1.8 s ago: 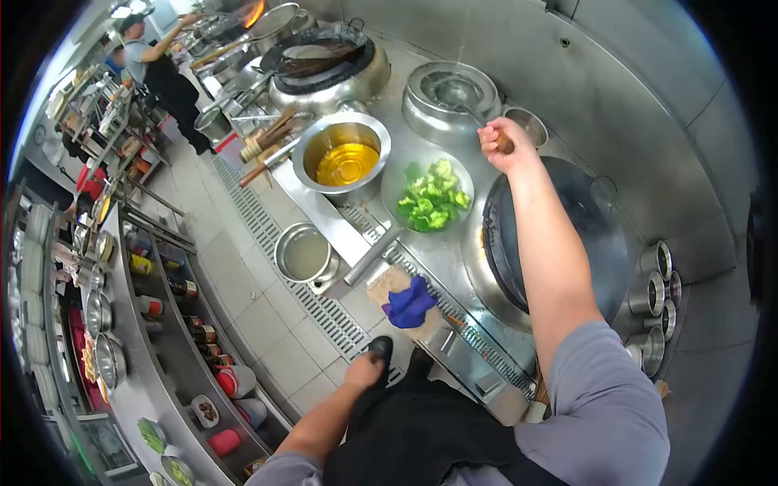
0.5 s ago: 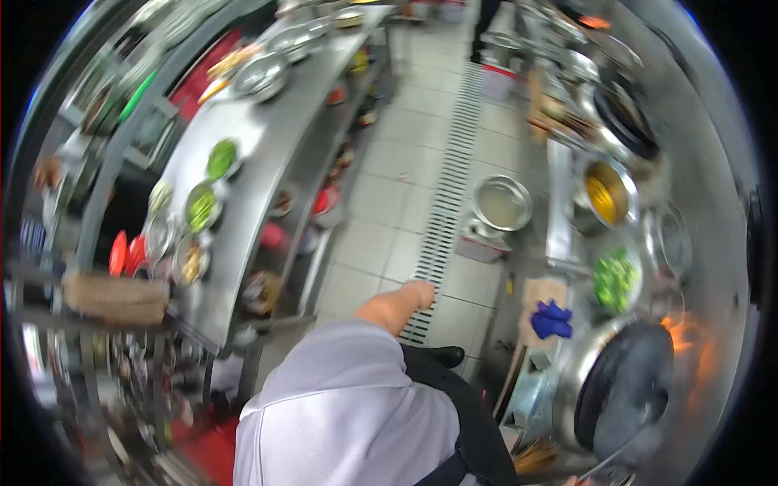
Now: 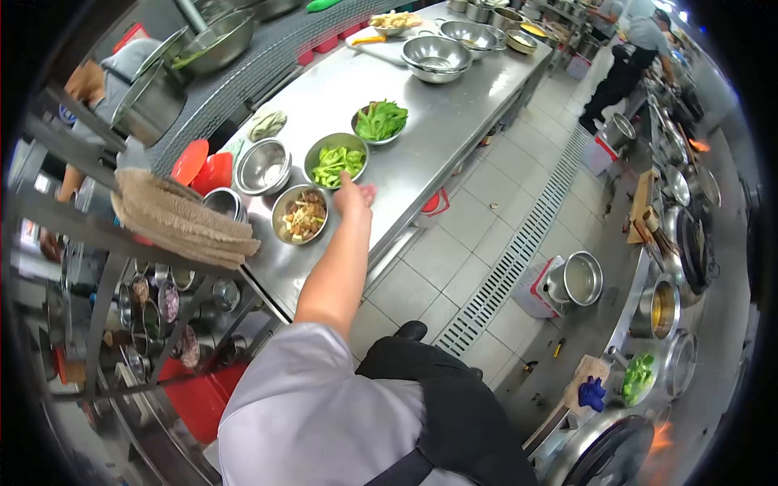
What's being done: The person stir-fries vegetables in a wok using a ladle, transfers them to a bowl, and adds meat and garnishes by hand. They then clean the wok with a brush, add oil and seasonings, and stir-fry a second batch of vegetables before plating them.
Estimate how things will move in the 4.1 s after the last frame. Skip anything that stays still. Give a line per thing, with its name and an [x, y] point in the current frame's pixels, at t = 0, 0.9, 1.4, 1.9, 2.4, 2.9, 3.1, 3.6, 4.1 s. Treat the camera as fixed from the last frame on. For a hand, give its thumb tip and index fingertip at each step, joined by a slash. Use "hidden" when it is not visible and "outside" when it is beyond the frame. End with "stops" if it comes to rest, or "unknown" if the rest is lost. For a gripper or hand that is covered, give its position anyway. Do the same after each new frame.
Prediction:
steel ladle with wooden handle: outside outside outside outside [633, 484] [660, 483] outside outside outside
small steel bowl for green peppers: [337, 162] [463, 142] [626, 280] [643, 330] [640, 338] [646, 395] [651, 434] [656, 474] [658, 453]
sliced green peppers: [338, 165] [465, 148] [626, 286] [638, 330] [632, 334] [634, 383] [641, 419] [606, 471] [606, 471]
left hand: [339, 173]/[347, 177] [448, 164]/[445, 167] [605, 290]/[602, 284] [626, 328]/[625, 323] [626, 334]/[625, 331] [640, 380]/[637, 379] [651, 413]/[648, 410] [652, 463]/[654, 461] [663, 436]/[665, 431]

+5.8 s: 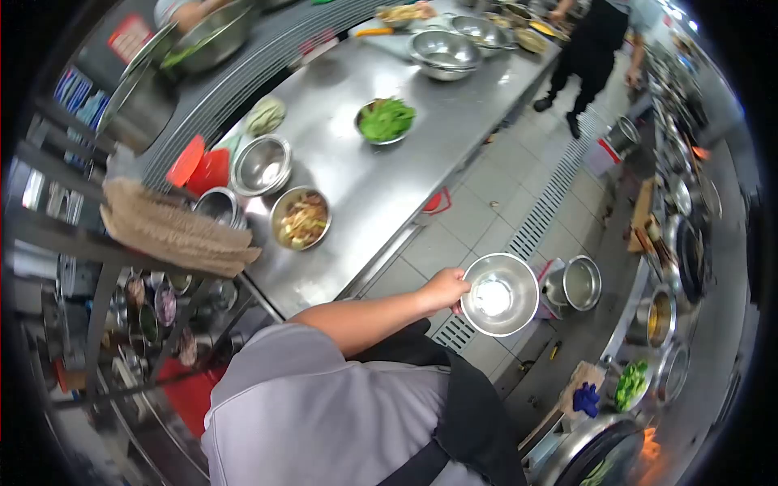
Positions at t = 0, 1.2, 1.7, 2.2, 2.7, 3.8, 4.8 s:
small steel bowl for green peppers: [498, 294] [329, 150] stops
left hand: [469, 286]/[472, 288] [293, 223]/[284, 213] [308, 227]/[299, 215] [298, 213]/[286, 198] [231, 214]/[229, 208] [166, 240]/[157, 232] [254, 314]/[252, 294]
right hand: [544, 482]/[550, 483] [513, 356]/[517, 347] [505, 347]/[508, 337] [502, 366]/[504, 361] [505, 359]/[507, 356] [497, 350]/[496, 342] [224, 300]/[229, 273]

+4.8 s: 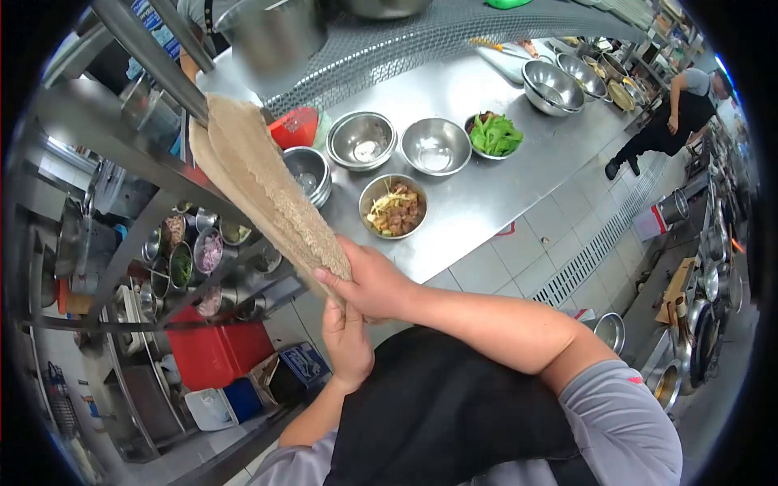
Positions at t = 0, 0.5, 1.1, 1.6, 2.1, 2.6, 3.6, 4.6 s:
beige towel: [265, 188] [278, 191] [300, 183] [309, 175] [297, 173] [298, 170] [273, 174] [247, 189]
left hand: [351, 296]/[349, 272] [373, 289]/[382, 293] [319, 202]/[327, 187] [330, 185]/[324, 174] [309, 176]/[302, 177] [305, 170]/[295, 183] [281, 186]/[265, 189] [262, 207]/[241, 207]
right hand: [320, 272]/[328, 243] [352, 266]/[364, 246] [396, 237]/[401, 213] [481, 181]/[495, 151] [503, 173]/[511, 163] [520, 175]/[524, 173] [505, 179]/[505, 189] [506, 178]/[506, 189]

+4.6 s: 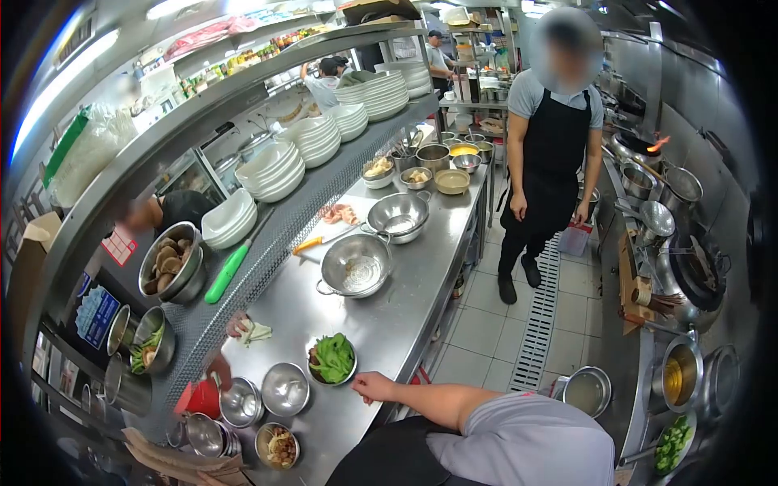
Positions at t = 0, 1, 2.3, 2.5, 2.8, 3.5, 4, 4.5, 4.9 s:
steel bowl of meat and ginger: [277, 446] [277, 446] [277, 446] [284, 439] [280, 429] [270, 433] [273, 432] [274, 428] [286, 433]
left hand: [193, 468]/[185, 468] outside [270, 461]/[273, 466] [279, 457]/[280, 463] [277, 452]/[278, 456] [263, 453]/[262, 456] [268, 456]/[267, 457] [268, 453]/[267, 455] [282, 458]/[282, 457]
right hand: [350, 385]/[358, 390] [331, 433]/[335, 432] [290, 436]/[298, 439] [296, 422]/[302, 423] [295, 416]/[301, 418] [285, 421]/[290, 425] [288, 423]/[293, 426] [288, 417]/[294, 419] [296, 423]/[305, 426]

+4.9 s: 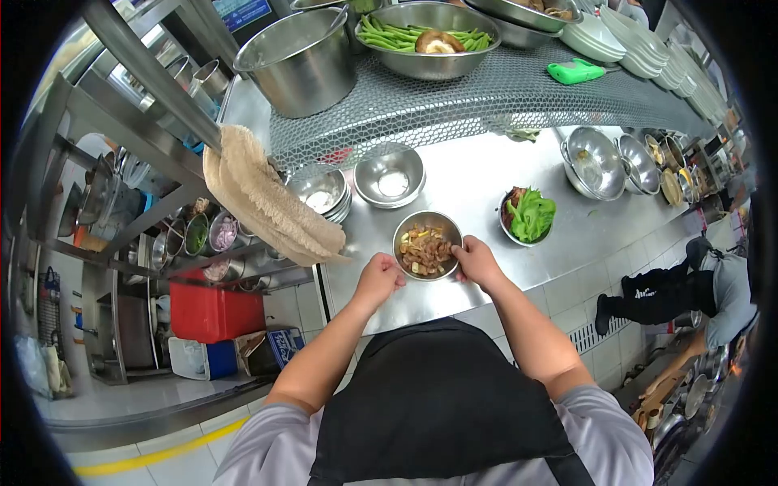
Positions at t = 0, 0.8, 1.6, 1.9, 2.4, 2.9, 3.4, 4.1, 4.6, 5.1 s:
beige towel: [267, 198] [272, 200] [272, 212] [266, 203] [277, 203] [286, 201] stops
left hand: [398, 267]/[396, 264] [297, 231]/[292, 219] [321, 276]/[325, 257] [329, 284]/[331, 267] [334, 270]/[345, 264] [348, 277]/[343, 269] [328, 258]/[340, 245] [322, 243]/[330, 234] [320, 241]/[325, 230] [326, 240]/[331, 231]
right hand: [454, 246]/[456, 255] [436, 286]/[442, 254] [316, 265]/[324, 251] [327, 275]/[335, 261] [354, 279]/[363, 263] [427, 296]/[439, 262] [473, 306]/[487, 278] [474, 305]/[487, 278] unknown

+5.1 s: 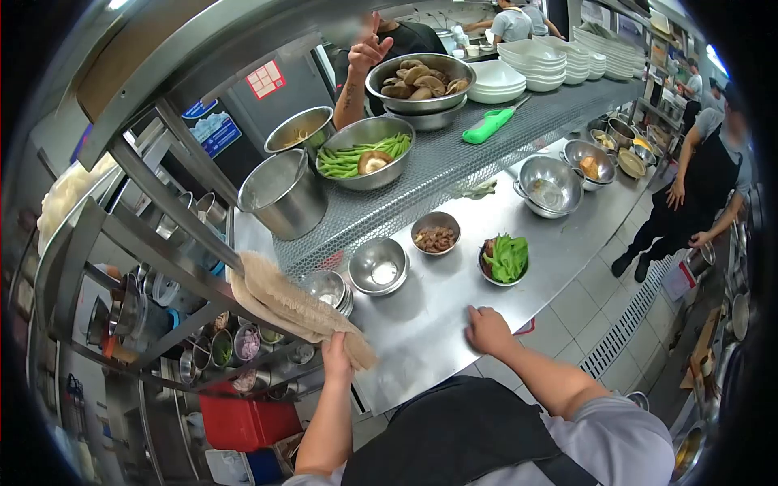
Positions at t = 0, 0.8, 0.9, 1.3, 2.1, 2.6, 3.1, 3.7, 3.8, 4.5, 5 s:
steel bowl of meat and ginger: [435, 233] [436, 295] [425, 305] [417, 308] stops
left hand: [337, 331]/[340, 323] [331, 334]/[333, 327] [336, 327]/[339, 321] [346, 340]/[348, 330] [339, 365]/[348, 350] [339, 347]/[347, 337] [327, 353]/[335, 347] [326, 348]/[333, 339] [327, 349]/[334, 340] [327, 352]/[332, 342] [329, 345]/[331, 337]
right hand: [467, 330]/[469, 303] [448, 325]/[454, 312] [443, 330]/[449, 318] [363, 334]/[359, 309] [341, 369]/[345, 360] [351, 364]/[359, 353] [344, 359]/[356, 348] [342, 354]/[356, 346] [342, 355]/[356, 346] [373, 361]/[373, 338] [433, 340]/[438, 319]

